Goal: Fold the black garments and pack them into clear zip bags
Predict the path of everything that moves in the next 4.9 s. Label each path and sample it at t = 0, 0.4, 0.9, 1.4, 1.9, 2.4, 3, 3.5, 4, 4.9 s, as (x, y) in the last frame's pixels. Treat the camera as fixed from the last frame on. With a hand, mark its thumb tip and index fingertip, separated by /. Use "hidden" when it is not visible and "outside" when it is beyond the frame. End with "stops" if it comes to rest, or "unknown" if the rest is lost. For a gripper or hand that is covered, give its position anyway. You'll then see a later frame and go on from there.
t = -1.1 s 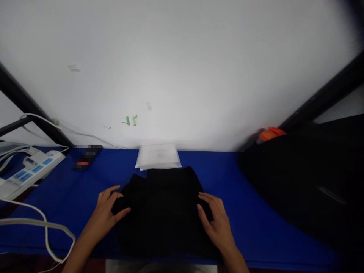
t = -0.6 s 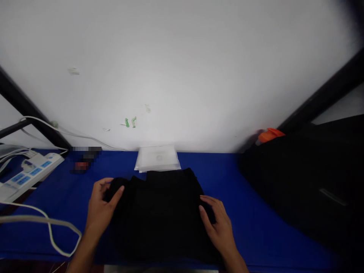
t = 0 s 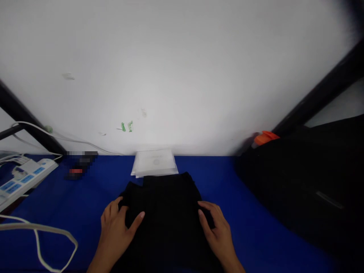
black garment: (165, 209) (171, 205) (179, 211) (174, 218) (177, 223) (174, 217) (169, 212) (169, 210) stops
clear zip bag with logo: (155, 162) (155, 162) (155, 162) (155, 161) (162, 164) (164, 192) (167, 192) (167, 204) (166, 206) (163, 210)
left hand: (140, 212)/(130, 211) (149, 201)/(147, 194) (163, 219)/(173, 211) (151, 170)/(154, 168) (157, 176)/(164, 176) (154, 223)/(179, 203) (155, 212)/(169, 193) (163, 223)/(174, 206) (148, 223)/(158, 224) (146, 225)/(154, 229)
right hand: (200, 211)/(198, 204) (202, 211)/(199, 204) (193, 221)/(190, 203) (195, 251)/(173, 232) (197, 243)/(175, 219) (185, 225)/(170, 202) (172, 208)/(162, 196) unknown

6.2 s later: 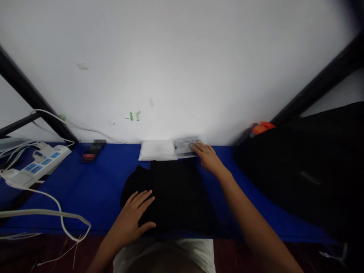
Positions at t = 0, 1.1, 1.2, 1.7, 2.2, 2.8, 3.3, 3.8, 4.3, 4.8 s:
black garment: (169, 197) (167, 198) (167, 198) (169, 189) (170, 180) (172, 189) (164, 184) (158, 187) stops
left hand: (153, 222)/(156, 197) (137, 197)/(140, 201) (137, 197)/(140, 200) (141, 168)/(140, 165) (151, 165)/(153, 164) (153, 192)/(155, 191) (134, 180)/(135, 178) (128, 182)/(123, 186) (126, 178)/(127, 176) (132, 180)/(125, 185)
right hand: (205, 157)/(191, 146) (201, 226)/(189, 210) (204, 219)/(192, 212) (197, 173)/(192, 168) (190, 164)/(186, 161) (202, 186)/(194, 183) (194, 190)/(189, 186) stops

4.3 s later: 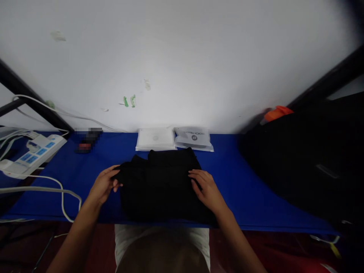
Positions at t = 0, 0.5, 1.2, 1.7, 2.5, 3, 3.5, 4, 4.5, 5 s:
black garment: (155, 177) (156, 179) (150, 174) (163, 177) (166, 175) (164, 177) (183, 182) (183, 182) (183, 187) (178, 190)
left hand: (122, 169)/(123, 167) (128, 171)/(121, 175) (121, 157)/(111, 154) (140, 167)/(138, 161) (144, 159)/(140, 156) (143, 167)/(135, 166) (187, 185)/(183, 173) (178, 184)/(181, 177) (161, 155)/(163, 153) (143, 145)/(149, 146)
right hand: (193, 180)/(188, 177) (192, 181)/(187, 177) (189, 189)/(183, 181) (189, 187)/(184, 180) (189, 188)/(184, 180) (190, 187)/(185, 180) (191, 189)/(184, 183) (191, 188)/(188, 173) (194, 198)/(181, 189) (190, 207)/(174, 182)

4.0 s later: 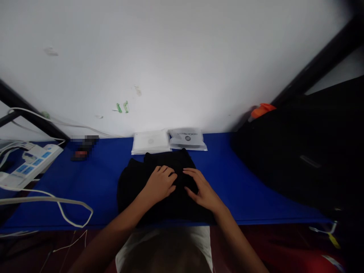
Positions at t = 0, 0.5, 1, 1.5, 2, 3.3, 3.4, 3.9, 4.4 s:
black garment: (179, 182) (179, 187) (175, 190) (168, 189) (170, 183) (159, 182) (156, 185) (187, 138) hidden
clear zip bag with logo: (151, 142) (151, 142) (152, 142) (164, 163) (165, 174) (158, 183) (156, 184) (188, 136) (188, 137)
left hand: (174, 184)/(177, 177) (156, 157)/(158, 155) (138, 149)/(144, 149) (150, 188)/(168, 173) (154, 203)/(177, 185) (143, 193)/(146, 197) (145, 193)/(147, 194) (149, 201)/(144, 180) (147, 199)/(143, 177)
right hand: (186, 187)/(182, 173) (190, 197)/(177, 189) (187, 206)/(170, 182) (175, 195)/(160, 184) (165, 181)/(164, 178) (171, 183)/(164, 171) (167, 186)/(155, 175) (190, 140)/(185, 131) (183, 149)/(181, 138)

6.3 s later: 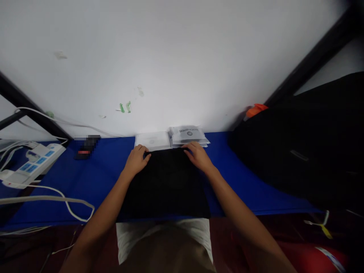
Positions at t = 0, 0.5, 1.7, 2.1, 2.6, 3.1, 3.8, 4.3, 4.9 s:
black garment: (166, 171) (162, 173) (156, 180) (150, 175) (163, 177) (160, 176) (175, 181) (179, 185) (180, 183)
left hand: (149, 155)/(149, 154) (137, 168)/(137, 166) (126, 179)/(121, 179) (121, 165)/(112, 157) (145, 169)/(146, 163) (139, 169)/(134, 169) (171, 182)/(176, 178) (143, 151)/(148, 148) (143, 153)/(151, 149)
right hand: (186, 150)/(182, 149) (189, 178)/(189, 182) (187, 174)/(185, 168) (185, 178)/(182, 171) (184, 181)/(180, 178) (185, 180)/(180, 176) (183, 185)/(177, 170) (191, 195)/(174, 177) (193, 192)/(174, 171)

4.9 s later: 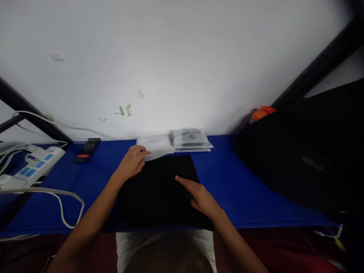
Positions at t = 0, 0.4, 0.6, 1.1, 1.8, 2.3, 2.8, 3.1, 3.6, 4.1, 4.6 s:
black garment: (181, 190) (174, 193) (173, 190) (173, 184) (165, 181) (162, 192) (185, 136) hidden hidden hidden hidden
clear zip bag with logo: (156, 148) (168, 170) (167, 171) (169, 179) (164, 180) (161, 191) (185, 134) (188, 135) stops
left hand: (143, 158)/(152, 153) (159, 195)/(176, 178) (157, 198)/(176, 180) (158, 200)/(172, 193) (150, 193)/(156, 196) (151, 206)/(157, 208) (146, 210)/(148, 192) (150, 208)/(151, 190) (151, 213)/(152, 193) (132, 217)/(136, 216) (124, 210)/(128, 209)
right hand: (195, 200)/(175, 178) (185, 199)/(168, 184) (179, 200)/(167, 182) (174, 191)/(165, 182) (176, 187)/(169, 190) (178, 192)/(165, 179) (198, 142)/(189, 130) (197, 145)/(189, 132) (201, 146)/(191, 133) (192, 206)/(186, 187) (206, 228)/(194, 207)

